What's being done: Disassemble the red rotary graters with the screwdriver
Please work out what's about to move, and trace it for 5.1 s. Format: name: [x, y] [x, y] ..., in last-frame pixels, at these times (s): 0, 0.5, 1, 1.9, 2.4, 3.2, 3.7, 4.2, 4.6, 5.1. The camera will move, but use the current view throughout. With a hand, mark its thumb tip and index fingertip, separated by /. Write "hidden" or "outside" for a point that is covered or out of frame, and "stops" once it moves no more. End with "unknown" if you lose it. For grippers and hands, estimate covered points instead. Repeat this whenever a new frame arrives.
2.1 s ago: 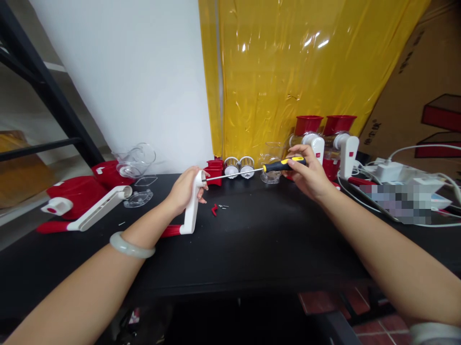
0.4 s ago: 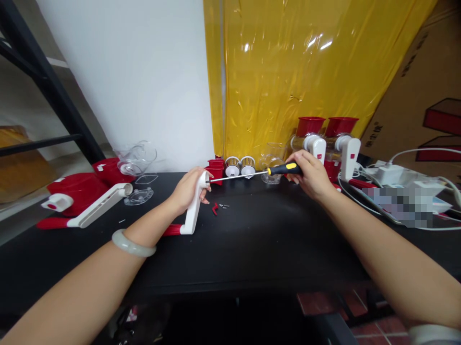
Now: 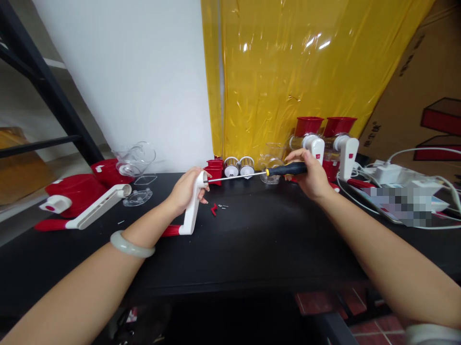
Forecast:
right hand: [299, 153]/[291, 160] [293, 159]/[290, 160] [289, 163]/[290, 158] [287, 161]/[291, 157] [288, 159]/[289, 159] [294, 156]/[292, 159] [299, 153]/[290, 163] [300, 150]/[291, 159] [293, 164]/[296, 153] [295, 157]/[295, 155]

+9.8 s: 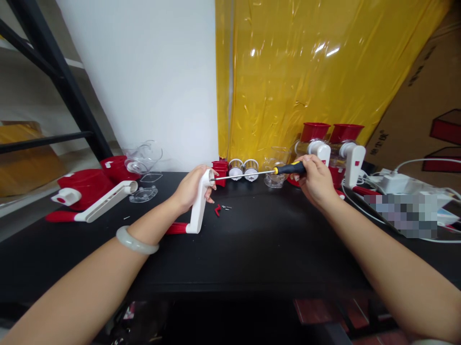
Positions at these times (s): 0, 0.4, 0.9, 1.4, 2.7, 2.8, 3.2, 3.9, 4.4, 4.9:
black and yellow screwdriver: [277, 171] [278, 170] [277, 170] [278, 171] [277, 171] [278, 171] [279, 169] [281, 169] [275, 182] [275, 183]
white crank handle with red grip: [198, 208] [198, 207] [198, 208] [198, 208] [198, 207] [198, 208] [198, 208] [196, 205] [192, 209] [186, 218]
left hand: [208, 167]/[216, 174] [207, 167]/[216, 173] [207, 167]/[217, 174] [210, 167]/[217, 175] [212, 168]/[218, 174] [211, 168]/[218, 174] [209, 167]/[216, 174] [211, 165]/[216, 172] [217, 182]/[206, 179] [213, 193]/[206, 190]
right hand: [303, 156]/[301, 164] [304, 156]/[301, 164] [303, 156]/[301, 164] [303, 155]/[301, 164] [304, 155]/[301, 163] [304, 155]/[301, 163] [306, 154]/[303, 163] [307, 153]/[305, 162] [294, 163]/[296, 169] [293, 164]/[296, 169]

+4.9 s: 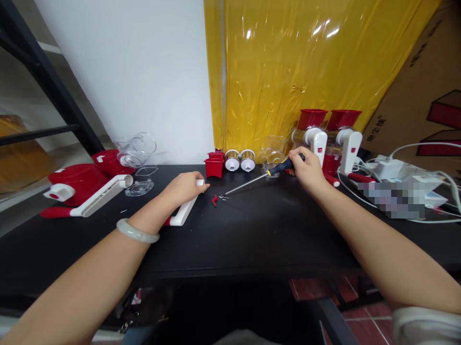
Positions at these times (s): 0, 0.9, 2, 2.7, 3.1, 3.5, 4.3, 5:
black and yellow screwdriver: [270, 172] [271, 170] [273, 170] [261, 172] [258, 185] [259, 185] [266, 188] [266, 188]
white crank handle with red grip: [183, 210] [181, 220] [181, 220] [184, 211] [186, 204] [193, 197] [210, 181] [216, 181]
left hand: [209, 185]/[202, 182] [225, 197]/[221, 193] [223, 199]/[221, 197] [209, 192]/[198, 185] [204, 185]/[205, 175] [209, 175]/[206, 155] [221, 189]/[226, 166] [225, 185]/[229, 166]
right hand: [288, 153]/[291, 158] [291, 151]/[292, 157] [292, 151]/[293, 158] [274, 167]/[276, 166] [272, 192]/[271, 186] [269, 185]/[272, 181] [224, 175]/[222, 184] [222, 176]/[222, 184]

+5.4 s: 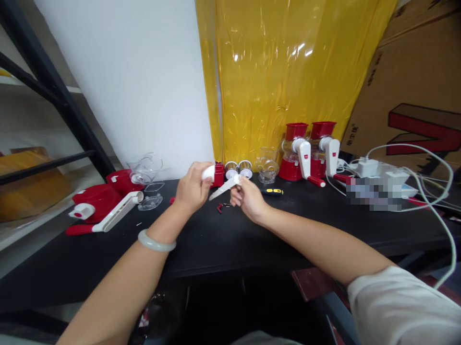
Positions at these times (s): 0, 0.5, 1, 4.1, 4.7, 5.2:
white crank handle with red grip: [205, 176] [202, 205] [202, 211] stops
white crank handle with red grip: [117, 214] [117, 214] [117, 214] [133, 210] [134, 210] [149, 212]
left hand: [210, 178]/[211, 166] [212, 172]/[211, 176] [212, 200]/[214, 184] [138, 214]/[129, 211] [142, 215]/[128, 214] [157, 214]/[143, 215]
right hand: [236, 177]/[239, 187] [241, 174]/[245, 184] [238, 177]/[242, 188] [225, 189]/[227, 195] [225, 191]/[226, 197] [225, 192]/[226, 198]

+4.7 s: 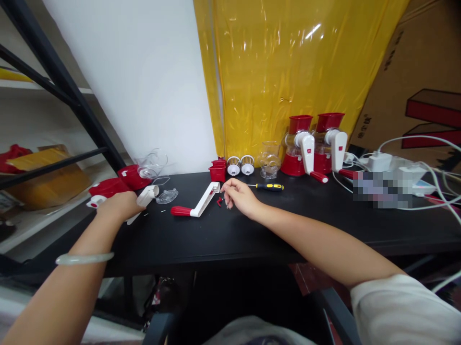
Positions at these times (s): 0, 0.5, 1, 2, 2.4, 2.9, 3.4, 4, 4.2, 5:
white crank handle with red grip: [202, 203] [202, 203] [202, 203] [202, 203] [202, 203] [205, 202] [208, 199] [211, 203] stops
white crank handle with red grip: [140, 202] [153, 204] [148, 204] stops
small clear plastic cover: [167, 196] [167, 196] [167, 196] [175, 195] stops
left hand: [149, 207]/[137, 206] [162, 206]/[150, 207] [156, 206]/[144, 205] unknown
right hand: [222, 186]/[224, 192] [222, 187]/[223, 192] [221, 187]/[223, 193] [221, 187]/[222, 193] [224, 180]/[226, 187] [236, 174]/[236, 178] [225, 195]/[220, 190] [225, 193]/[223, 193] stops

